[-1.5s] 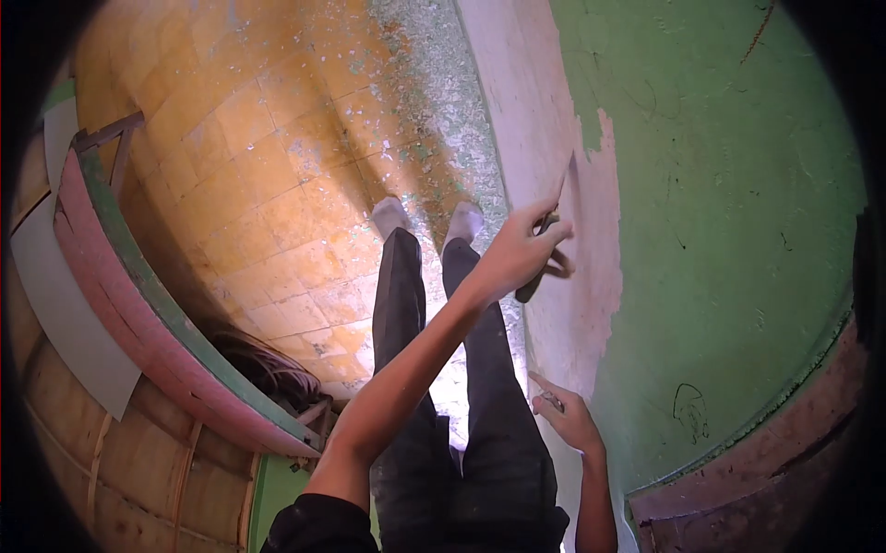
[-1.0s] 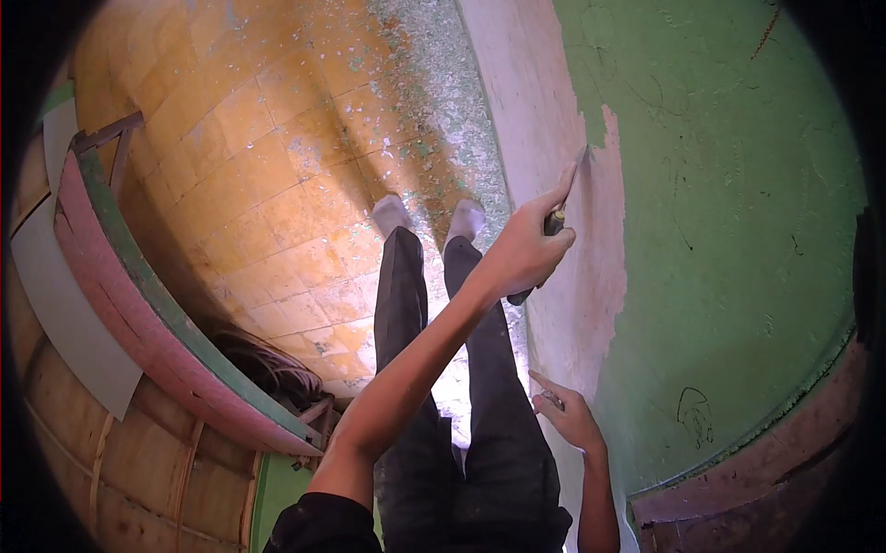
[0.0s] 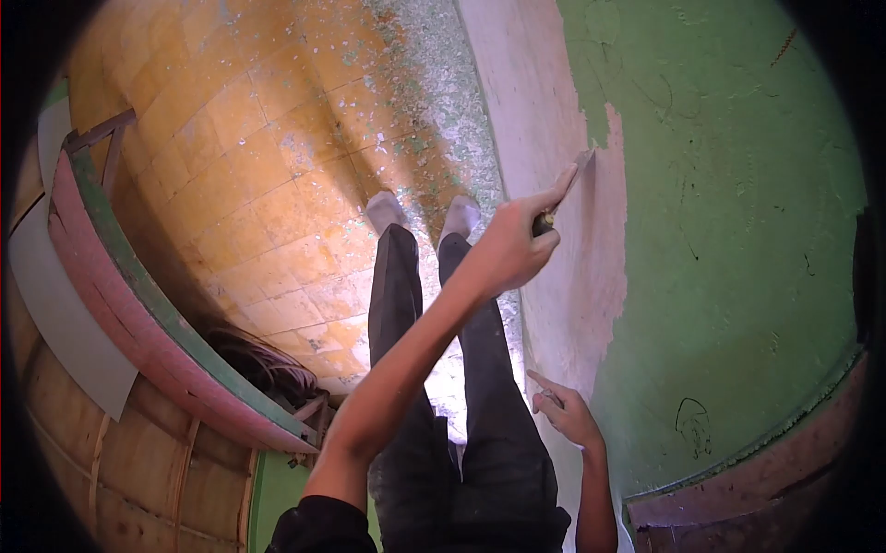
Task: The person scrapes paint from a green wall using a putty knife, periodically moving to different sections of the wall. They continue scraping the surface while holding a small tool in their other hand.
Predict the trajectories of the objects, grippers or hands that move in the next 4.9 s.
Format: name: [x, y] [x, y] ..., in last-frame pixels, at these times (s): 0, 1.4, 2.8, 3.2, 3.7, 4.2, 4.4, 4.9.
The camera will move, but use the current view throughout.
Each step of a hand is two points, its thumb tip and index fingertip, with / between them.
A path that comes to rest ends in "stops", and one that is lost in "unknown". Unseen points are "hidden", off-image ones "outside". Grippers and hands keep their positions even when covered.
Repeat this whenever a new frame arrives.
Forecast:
putty knife with dark green handle: [550, 214] [553, 200] [578, 244] [574, 218] [569, 158] [570, 253] [554, 176] [575, 182]
small metal-handled tool: [552, 397] [563, 381] [635, 349] [629, 349] [620, 345] [607, 315] [614, 312] [596, 307]
left hand: [546, 241]/[570, 169] [548, 218]/[566, 149] [570, 259]/[591, 184] [569, 232]/[588, 158] [569, 173]/[570, 103] [566, 260]/[589, 191] [548, 193]/[574, 128] [561, 200]/[573, 137]
right hand: [535, 400]/[533, 373] [546, 378]/[548, 358] [603, 351]/[609, 289] [594, 353]/[599, 298] [590, 337]/[598, 280] [595, 330]/[602, 281] [600, 321]/[604, 278] [589, 313]/[588, 276]

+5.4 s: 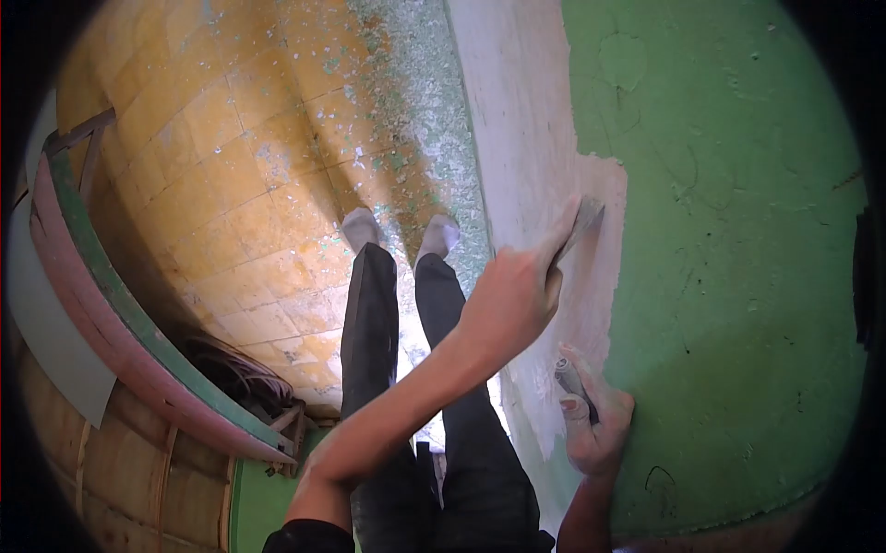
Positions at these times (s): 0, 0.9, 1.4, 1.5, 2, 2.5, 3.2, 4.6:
putty knife with dark green handle: [562, 253] [550, 238] [403, 272] [411, 256] [564, 295] [599, 240] [573, 244] [560, 263]
small metal-handled tool: [573, 384] [568, 383] [566, 383] [566, 383] [531, 384] [522, 382] stops
left hand: [548, 258]/[575, 185] [529, 248]/[551, 184] [428, 250]/[411, 209] [429, 216]/[407, 180] [542, 318]/[586, 243] [575, 267]/[621, 162] [581, 268]/[584, 172] [551, 259]/[590, 172]
right hand: [564, 390]/[567, 348] [562, 387]/[563, 345] [554, 390]/[558, 347] [555, 390]/[558, 349] [528, 388]/[518, 361] [524, 389]/[525, 390] [522, 383]/[511, 366] [519, 384]/[510, 370]

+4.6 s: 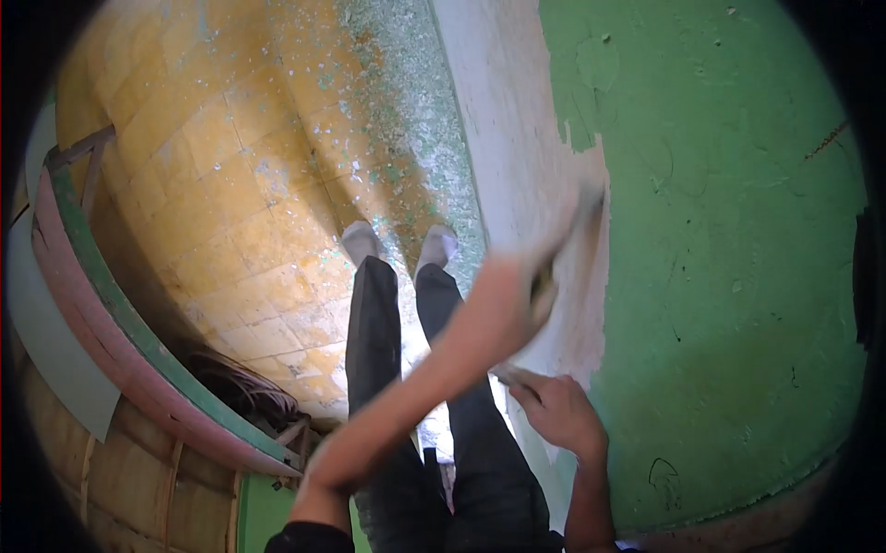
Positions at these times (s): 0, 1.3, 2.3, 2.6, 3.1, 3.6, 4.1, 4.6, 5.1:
putty knife with dark green handle: [550, 263] [564, 276] [554, 262] [552, 263] [529, 179] [552, 266] [533, 144] [519, 266] [529, 215]
left hand: [541, 260]/[574, 173] [542, 277]/[582, 182] [544, 267]/[580, 184] [534, 280]/[575, 200] [520, 199]/[551, 114] [541, 259]/[577, 175] [532, 190]/[551, 114] [514, 271]/[548, 201] [529, 230]/[551, 158]

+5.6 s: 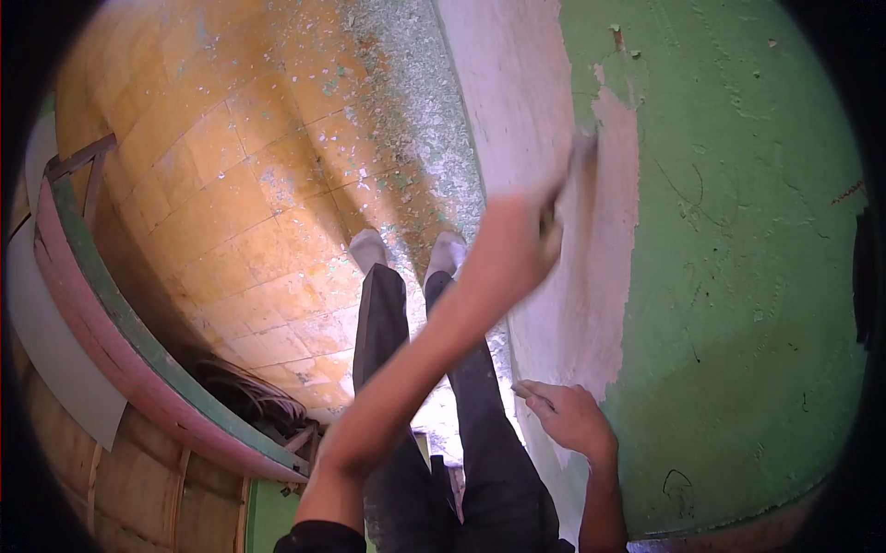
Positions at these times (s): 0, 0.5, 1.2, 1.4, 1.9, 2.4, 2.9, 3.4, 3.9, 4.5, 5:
putty knife with dark green handle: [554, 205] [557, 254] [549, 227] [550, 224] [522, 204] [556, 233] [529, 161] [548, 184] [553, 203] [564, 243] [557, 123]
left hand: [538, 232]/[565, 153] [551, 268]/[571, 187] [550, 232]/[566, 158] [544, 240]/[570, 164] [508, 212]/[561, 151] [556, 228]/[573, 156] [522, 180]/[549, 112] [545, 193]/[560, 122] [541, 211]/[570, 139] [547, 254]/[575, 176] [541, 166]/[558, 92]

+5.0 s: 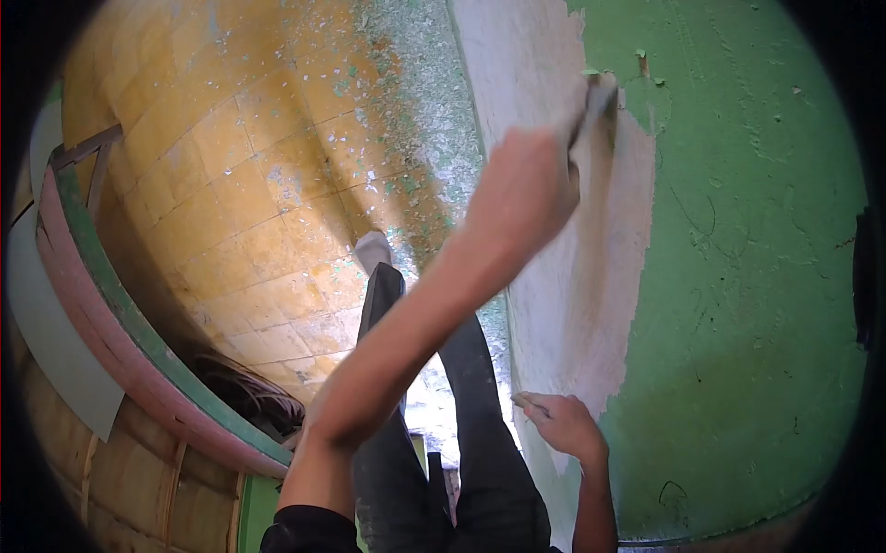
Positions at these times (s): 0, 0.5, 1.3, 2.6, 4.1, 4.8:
putty knife with dark green handle: [574, 142] [577, 147] [284, 466] hidden hidden hidden
left hand: [557, 185]/[577, 111] [556, 168]/[574, 92] [296, 467]/[290, 462] unknown
right hand: [528, 406]/[521, 398] [527, 420]/[518, 411] [543, 449]/[547, 442] unknown

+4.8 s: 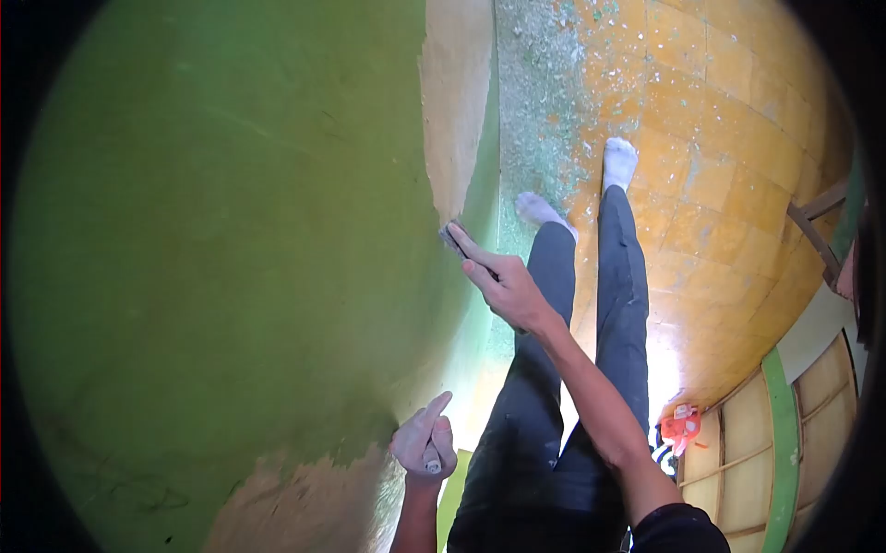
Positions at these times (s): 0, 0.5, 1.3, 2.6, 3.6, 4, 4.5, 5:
putty knife with dark green handle: [482, 267] [469, 279] [476, 176] [473, 147] [499, 144] outside [479, 100] [478, 45]
small metal-handled tool: [431, 459] [429, 435] [435, 432] [436, 429] [442, 424] [442, 407] [443, 373] [439, 367]
left hand: [437, 412]/[442, 390] [449, 396]/[454, 370] [453, 392]/[459, 369] [455, 395]/[460, 371] [459, 390]/[462, 369] [460, 378]/[464, 357] [470, 340]/[473, 310] [470, 334]/[475, 305]
right hand: [465, 264]/[455, 223] [465, 274]/[442, 219] [478, 187]/[443, 130] [472, 145]/[426, 86] [476, 137]/[459, 86] outside [494, 107]/[428, 17] [490, 64]/outside

